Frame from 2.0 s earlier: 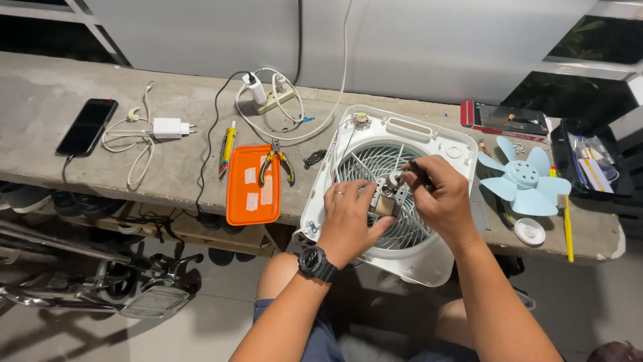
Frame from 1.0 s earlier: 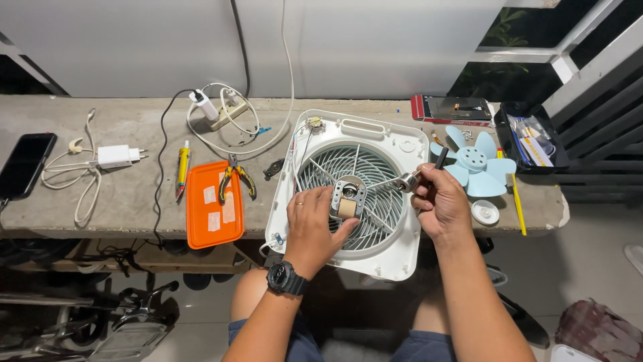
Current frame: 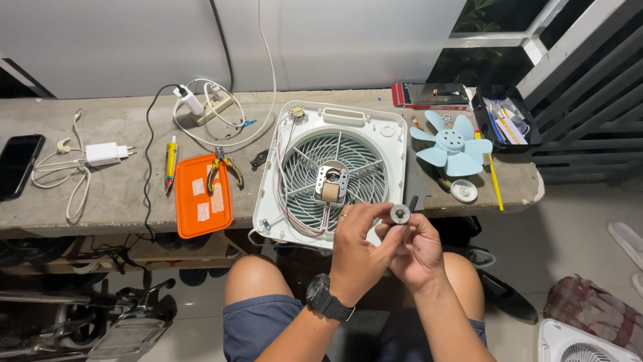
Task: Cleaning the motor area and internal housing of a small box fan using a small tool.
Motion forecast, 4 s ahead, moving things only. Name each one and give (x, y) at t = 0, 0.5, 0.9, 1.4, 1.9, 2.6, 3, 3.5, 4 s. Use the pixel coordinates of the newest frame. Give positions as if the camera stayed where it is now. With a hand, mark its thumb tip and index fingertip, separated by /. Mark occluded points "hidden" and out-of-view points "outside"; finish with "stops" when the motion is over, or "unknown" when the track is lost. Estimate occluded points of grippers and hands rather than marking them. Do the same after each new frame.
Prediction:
metal motor rotor with shaft: (400, 214) (390, 209) (384, 208) (382, 217) (384, 221) (381, 222) (381, 221) (375, 214) (380, 209)
slim black screwdriver: (413, 205) (409, 217) (416, 221) (427, 217) (428, 213) (427, 214) (429, 213) (419, 218) (414, 222)
left hand: (400, 225)/(394, 209) (395, 219)/(385, 209) (383, 218)/(380, 205) (368, 220)/(373, 210) (372, 226)/(374, 218) (364, 230)/(367, 220) (364, 229)/(367, 221) (364, 222)/(365, 206) (372, 225)/(370, 201)
right hand: (405, 218)/(385, 214) (396, 225)/(392, 230) (395, 229)/(392, 230) (400, 221)/(401, 219) (402, 220)/(402, 218) (402, 218)/(402, 216) (402, 218)/(404, 215) (390, 229)/(395, 225) (385, 226)/(387, 217)

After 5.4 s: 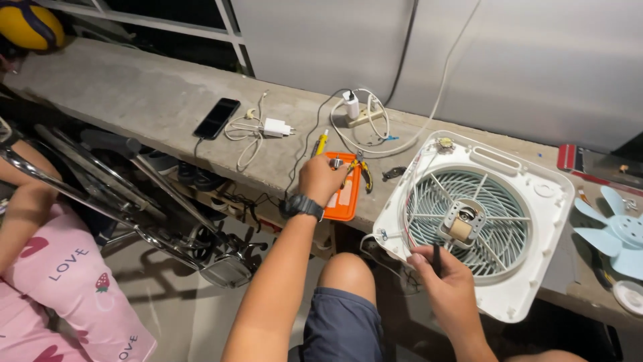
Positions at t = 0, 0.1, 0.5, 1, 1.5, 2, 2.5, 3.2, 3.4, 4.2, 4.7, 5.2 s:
white box fan housing with motor: (468, 219) (468, 219) (468, 219) (468, 219) (465, 219) (479, 227) (476, 232) (477, 231) (479, 233) (474, 229) stops
slim black screwdriver: (437, 260) (442, 265) (449, 262) (493, 267) (555, 285) (572, 296) (587, 309) (574, 299) (572, 299) (570, 298) (563, 296) (565, 296)
left hand: (347, 165)/(336, 177) (343, 164)/(333, 176) (345, 163)/(334, 172) (356, 169)/(360, 172) (403, 201)/(390, 185) (406, 222)/(395, 219) (402, 230)/(392, 235) (405, 231)/(394, 232) (406, 233)/(394, 233) (402, 230)/(390, 232) stops
right hand: (415, 256)/(411, 255) (421, 261)/(417, 258) (426, 260)/(422, 255) (467, 262)/(465, 261) (538, 270)/(552, 268) (545, 287)/(560, 275) (551, 293)/(572, 284) (549, 286)/(567, 276) (546, 284)/(564, 274) (546, 281)/(567, 272) stops

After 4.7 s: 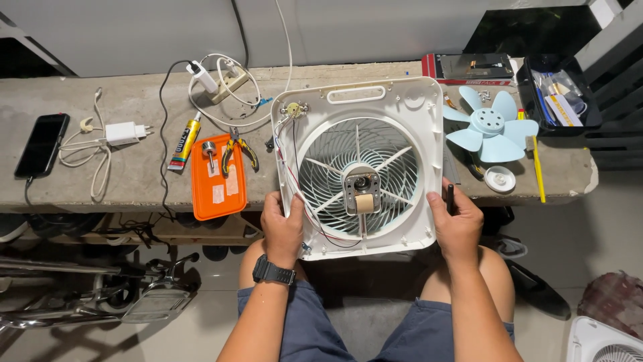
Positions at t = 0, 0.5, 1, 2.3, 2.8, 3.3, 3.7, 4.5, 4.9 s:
white box fan housing with motor: (360, 170) (360, 170) (360, 170) (360, 169) (359, 169) (356, 175) (355, 179) (360, 183) (360, 173)
slim black screwdriver: (450, 199) (451, 198) (451, 198) (375, 238) (377, 223) (390, 205) (402, 203) (402, 205) (397, 204)
left hand: (298, 195)/(289, 199) (299, 195)/(290, 198) (297, 195)/(289, 199) (299, 192)/(291, 198) (299, 192)/(291, 199) (299, 194)/(294, 200) (303, 208)/(297, 207) (306, 215)/(300, 213) (299, 204)/(293, 203)
right hand: (431, 192)/(445, 178) (432, 192)/(446, 178) (431, 192)/(444, 178) (366, 226)/(365, 199) (367, 214)/(366, 193) (376, 201)/(372, 187) (378, 203)/(390, 189) (382, 207)/(395, 199) (374, 206)/(389, 200)

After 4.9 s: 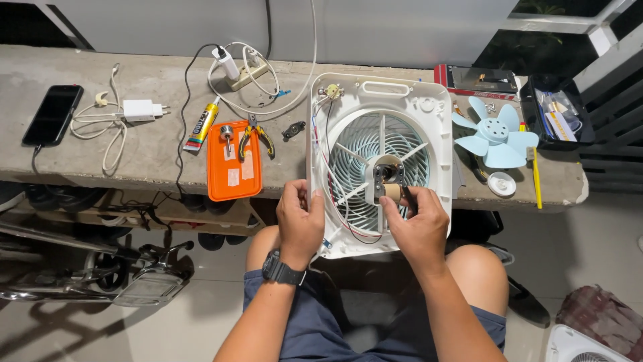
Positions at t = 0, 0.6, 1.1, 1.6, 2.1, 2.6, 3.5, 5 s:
slim black screwdriver: (409, 199) (400, 203) (401, 207) (400, 204) (400, 205) (400, 205) (400, 209) (448, 190)
left hand: (316, 192)/(310, 190) (308, 193)/(306, 190) (307, 193)/(305, 188) (307, 194)/(304, 190) (310, 194)/(307, 191) (310, 193)/(309, 192) (304, 191)/(301, 189) (302, 190)/(300, 188)
right hand: (386, 199)/(402, 194) (377, 201)/(395, 194) (377, 203)/(396, 196) (376, 202)/(394, 195) (378, 202)/(395, 192) (377, 201)/(395, 192) (377, 204)/(395, 196) (443, 193)/(440, 179)

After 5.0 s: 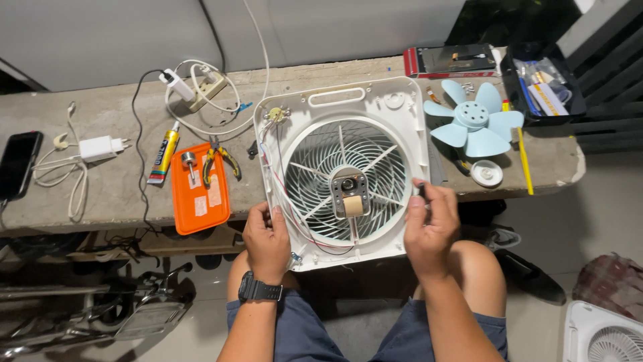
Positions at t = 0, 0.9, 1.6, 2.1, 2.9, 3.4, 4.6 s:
slim black screwdriver: (422, 194) (462, 173) (456, 175) (448, 172) (447, 165) stops
right hand: (416, 197)/(412, 183) (465, 179)/(471, 175) (460, 183)/(459, 173) (451, 184)/(453, 176) (454, 183)/(451, 189) (452, 179)/(450, 175) (489, 183)/(449, 178)

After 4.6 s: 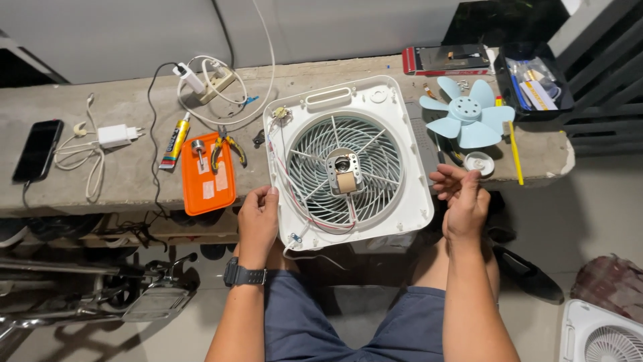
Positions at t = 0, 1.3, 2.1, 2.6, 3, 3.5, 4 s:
left hand: (272, 189)/(270, 189) (256, 229)/(287, 219) (290, 253)/(322, 246) (362, 260)/(401, 259) (376, 259)/(425, 268) (395, 290)/(435, 290) (391, 290)/(429, 280)
right hand: (479, 170)/(442, 166) (413, 240)/(389, 235) (424, 268)/(397, 265) (446, 289)/(428, 275) (435, 312)/(435, 290) (455, 309)/(431, 306) (451, 306)/(426, 296)

